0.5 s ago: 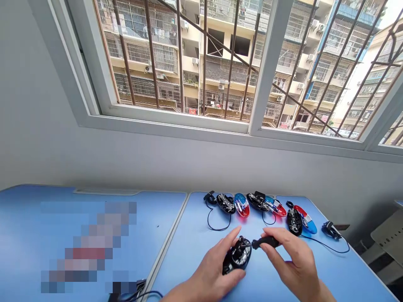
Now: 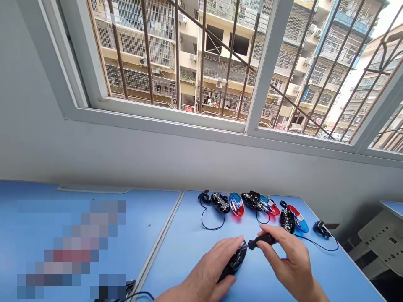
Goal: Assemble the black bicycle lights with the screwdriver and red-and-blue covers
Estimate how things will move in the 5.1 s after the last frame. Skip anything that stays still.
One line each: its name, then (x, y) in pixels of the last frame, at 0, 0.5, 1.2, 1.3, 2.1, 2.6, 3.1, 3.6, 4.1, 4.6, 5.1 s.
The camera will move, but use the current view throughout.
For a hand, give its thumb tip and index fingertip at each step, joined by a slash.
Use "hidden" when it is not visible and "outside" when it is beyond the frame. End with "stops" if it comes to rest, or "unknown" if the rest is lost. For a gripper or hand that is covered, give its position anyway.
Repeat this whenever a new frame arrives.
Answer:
black-handled screwdriver: (257, 242) (256, 246) (243, 241) (241, 236) (243, 230) (244, 234) (243, 239) (239, 236) (241, 233) (239, 236) (241, 234)
left hand: (225, 279)/(243, 240) (226, 282)/(246, 244) (224, 280)/(247, 248) (225, 280)/(245, 256) (223, 280)/(240, 241) (223, 283)/(242, 245) (222, 283)/(240, 246) (221, 282)/(242, 252) (221, 283)/(241, 246) (221, 283)/(243, 254) (222, 284)/(240, 256)
right hand: (263, 242)/(259, 228) (264, 245)/(258, 227) (248, 241)/(236, 222) (244, 238)/(232, 221) (244, 230)/(242, 227) (246, 235)/(241, 232) (245, 243)/(241, 242) (244, 237)/(233, 236) (243, 230)/(235, 223) (246, 237)/(234, 231) (243, 230)/(238, 226)

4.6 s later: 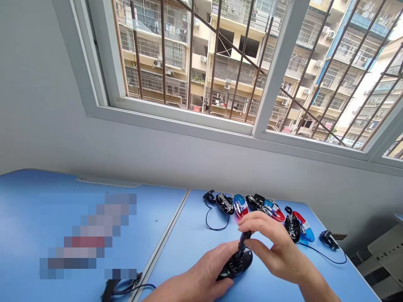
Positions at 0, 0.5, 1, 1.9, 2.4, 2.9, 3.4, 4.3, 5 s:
black-handled screwdriver: (244, 239) (246, 236) (242, 243) (244, 239) (245, 234) (245, 234) (245, 233) (234, 225) (236, 229)
black oval bicycle light with cable: (237, 263) (237, 263) (238, 264) (238, 263) (238, 263) (234, 261) (231, 262) (231, 257) (231, 257)
small black ring clamp: hidden hidden hidden hidden hidden (236, 247) (232, 242) (216, 231) (213, 232)
left hand: (223, 284)/(246, 257) (223, 285)/(243, 258) (229, 285)/(244, 263) (226, 285)/(245, 262) (226, 286)/(243, 262) (233, 262)/(243, 245) (232, 246)/(234, 237) (220, 236)/(221, 226) (221, 234)/(217, 229)
right hand: (251, 240)/(239, 234) (248, 233)/(244, 229) (250, 243)/(241, 239) (248, 241)/(241, 231) (247, 234)/(240, 233) (246, 233)/(240, 232) (246, 233)/(242, 234) (246, 214)/(250, 215) (241, 222)/(239, 224)

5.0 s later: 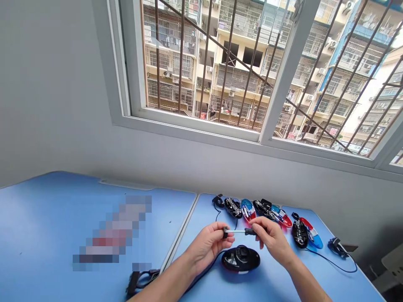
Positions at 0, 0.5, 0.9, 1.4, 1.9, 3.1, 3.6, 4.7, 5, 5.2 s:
black-handled screwdriver: (246, 232) (275, 246) (268, 250) (269, 253) (270, 254) stops
small black ring clamp: (225, 233) (222, 229) (220, 227) (213, 224) (211, 242) (212, 241) (212, 238) (203, 224) (204, 223) (203, 216)
left hand: (232, 235)/(228, 230) (229, 228)/(227, 230) (227, 227)/(225, 230) (214, 227)/(215, 232) (203, 241)/(210, 241) (214, 234)/(210, 242) (212, 225)/(212, 231) (203, 228)/(203, 221) (199, 225)/(202, 224) (205, 220)/(203, 215)
right hand: (251, 224)/(248, 227) (279, 241)/(279, 248) (273, 249)/(272, 255) (273, 248)/(272, 253) (275, 249)/(273, 255) (277, 251)/(275, 259) stops

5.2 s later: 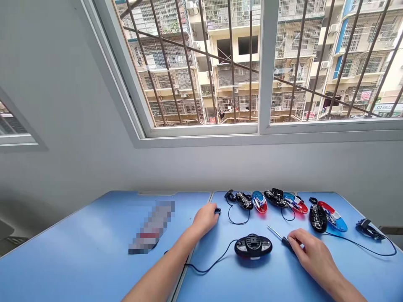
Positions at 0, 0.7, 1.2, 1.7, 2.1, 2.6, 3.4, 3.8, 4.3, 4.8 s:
black-handled screwdriver: (284, 241) (284, 240) (285, 240) (287, 242) (289, 232) (285, 209) (242, 226) (241, 227) (240, 231) (238, 231)
small black ring clamp: (218, 211) (219, 202) (220, 197) stops
right hand: (290, 237)/(289, 245) (292, 233)/(292, 243) (292, 233)/(291, 243) (295, 256)/(295, 250) (297, 233)/(296, 236) (291, 201)/(295, 199) (243, 229)/(240, 227) (241, 231)/(239, 230) (241, 233)/(238, 235) (240, 234)/(234, 230)

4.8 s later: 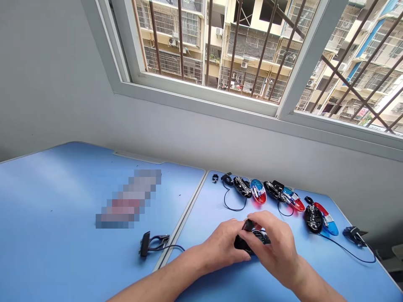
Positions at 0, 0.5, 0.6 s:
right hand: (248, 230)/(245, 225) (255, 231)/(239, 230) (255, 230)/(240, 231)

